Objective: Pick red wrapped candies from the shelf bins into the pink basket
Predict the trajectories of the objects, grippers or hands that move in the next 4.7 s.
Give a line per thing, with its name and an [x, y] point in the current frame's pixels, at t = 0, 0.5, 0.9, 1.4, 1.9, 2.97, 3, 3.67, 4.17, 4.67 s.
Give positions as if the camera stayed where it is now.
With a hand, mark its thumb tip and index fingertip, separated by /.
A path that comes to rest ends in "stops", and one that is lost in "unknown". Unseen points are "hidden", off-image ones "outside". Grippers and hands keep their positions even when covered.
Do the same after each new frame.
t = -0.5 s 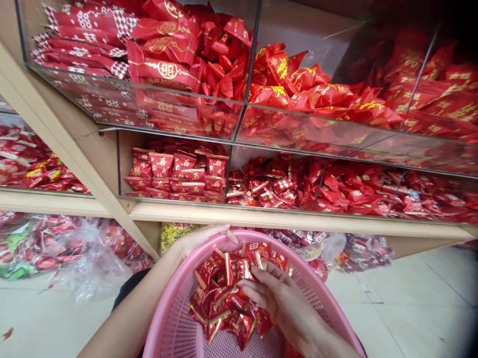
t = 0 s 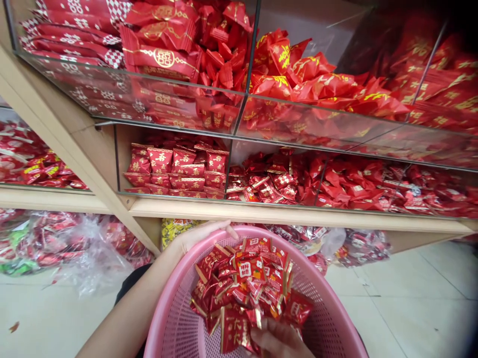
pink plastic basket: [252, 306] [252, 308] [250, 308] [251, 306] [250, 296] [250, 289] [250, 289] [250, 298] [249, 302] [251, 305]

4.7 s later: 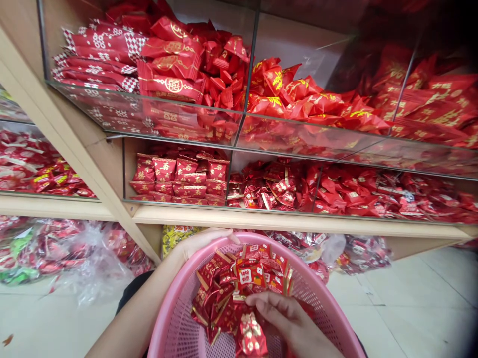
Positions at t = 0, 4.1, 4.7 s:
pink plastic basket: [252, 311] [253, 305] [252, 295]

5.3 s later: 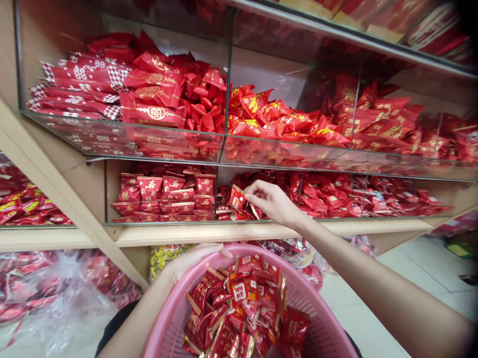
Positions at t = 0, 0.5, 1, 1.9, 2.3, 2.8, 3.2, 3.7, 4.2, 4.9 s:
pink plastic basket: [248, 317] [250, 342] [250, 344] [248, 350] [249, 347] [248, 339] [246, 322] [245, 304] stops
red candy with white label: [238, 199] [282, 260] [288, 299] [300, 347] [311, 320] [301, 318] hidden hidden hidden hidden
right hand: [246, 195]/[248, 200] [292, 246]/[303, 250] [304, 301]/[312, 309] outside [345, 352]/outside [325, 345]/[313, 352] [311, 338]/[292, 323] [238, 208]/[236, 208] [248, 194]/[251, 198] [284, 187]/[281, 191]

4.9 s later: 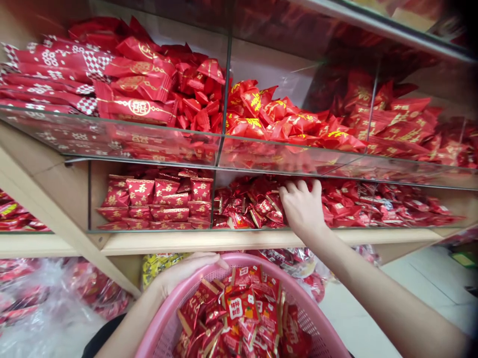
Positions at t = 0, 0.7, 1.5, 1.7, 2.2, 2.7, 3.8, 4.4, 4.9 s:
pink plastic basket: [242, 323] [242, 332] outside outside outside outside outside outside [242, 350]
red candy with white label: hidden hidden [249, 257] [253, 327] [296, 349] [311, 305] [294, 315] [293, 320] [293, 320]
right hand: [288, 194]/[284, 197] [226, 217]/[232, 213] [273, 263]/[270, 269] [276, 327]/[273, 341] [314, 338]/[314, 349] [331, 309]/[328, 312] [296, 296]/[283, 287] [273, 249]/[261, 235] [230, 217]/[224, 202]

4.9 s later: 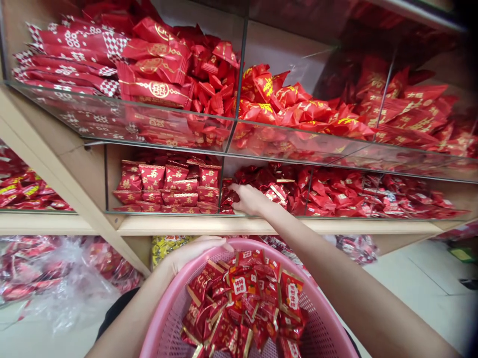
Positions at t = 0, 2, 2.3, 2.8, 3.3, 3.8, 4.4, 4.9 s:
pink plastic basket: [246, 315] [247, 300] [246, 300] [245, 305] [248, 324] [248, 316] [246, 312] [246, 312]
red candy with white label: hidden hidden hidden [254, 175] [308, 248] [301, 277] [285, 277] [296, 276]
right hand: [236, 204]/[229, 189] [229, 198]/[229, 192] [235, 194]/[231, 189] [252, 181]/[250, 175] [306, 251]/[301, 253] [307, 278]/[304, 281] [288, 292]/[285, 267] [304, 283]/[299, 263]

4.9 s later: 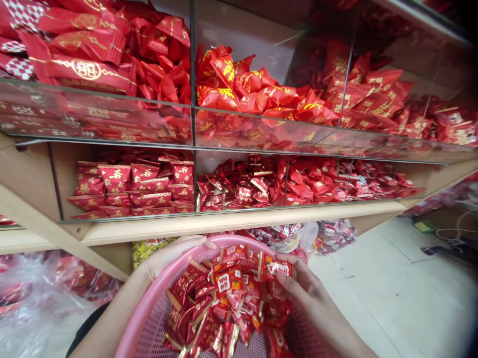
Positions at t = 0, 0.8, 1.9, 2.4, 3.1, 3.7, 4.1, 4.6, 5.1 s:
pink plastic basket: [226, 313] [228, 318] [227, 317] [226, 316] [227, 306] [223, 301] [227, 306] [225, 322] [224, 322]
red candy with white label: [275, 268] [262, 268] [249, 281] [247, 277] [252, 283] stops
red candy with white label: hidden hidden hidden hidden hidden hidden [213, 175] [222, 256] [216, 264]
left hand: [207, 241]/[215, 250] [207, 241]/[218, 247] [206, 241]/[217, 246] [206, 242]/[216, 248] [206, 242]/[215, 250] [203, 241]/[213, 249] [203, 241]/[212, 251] [205, 242]/[217, 248] [207, 258]/[205, 261]
right hand: [282, 275]/[278, 255] [273, 272]/[266, 255] [248, 297]/[241, 269] [251, 290]/[243, 278] [230, 223]/[227, 216] [214, 178]/[213, 180] [225, 173]/[225, 178] [237, 246]/[243, 256] [226, 244]/[235, 256]

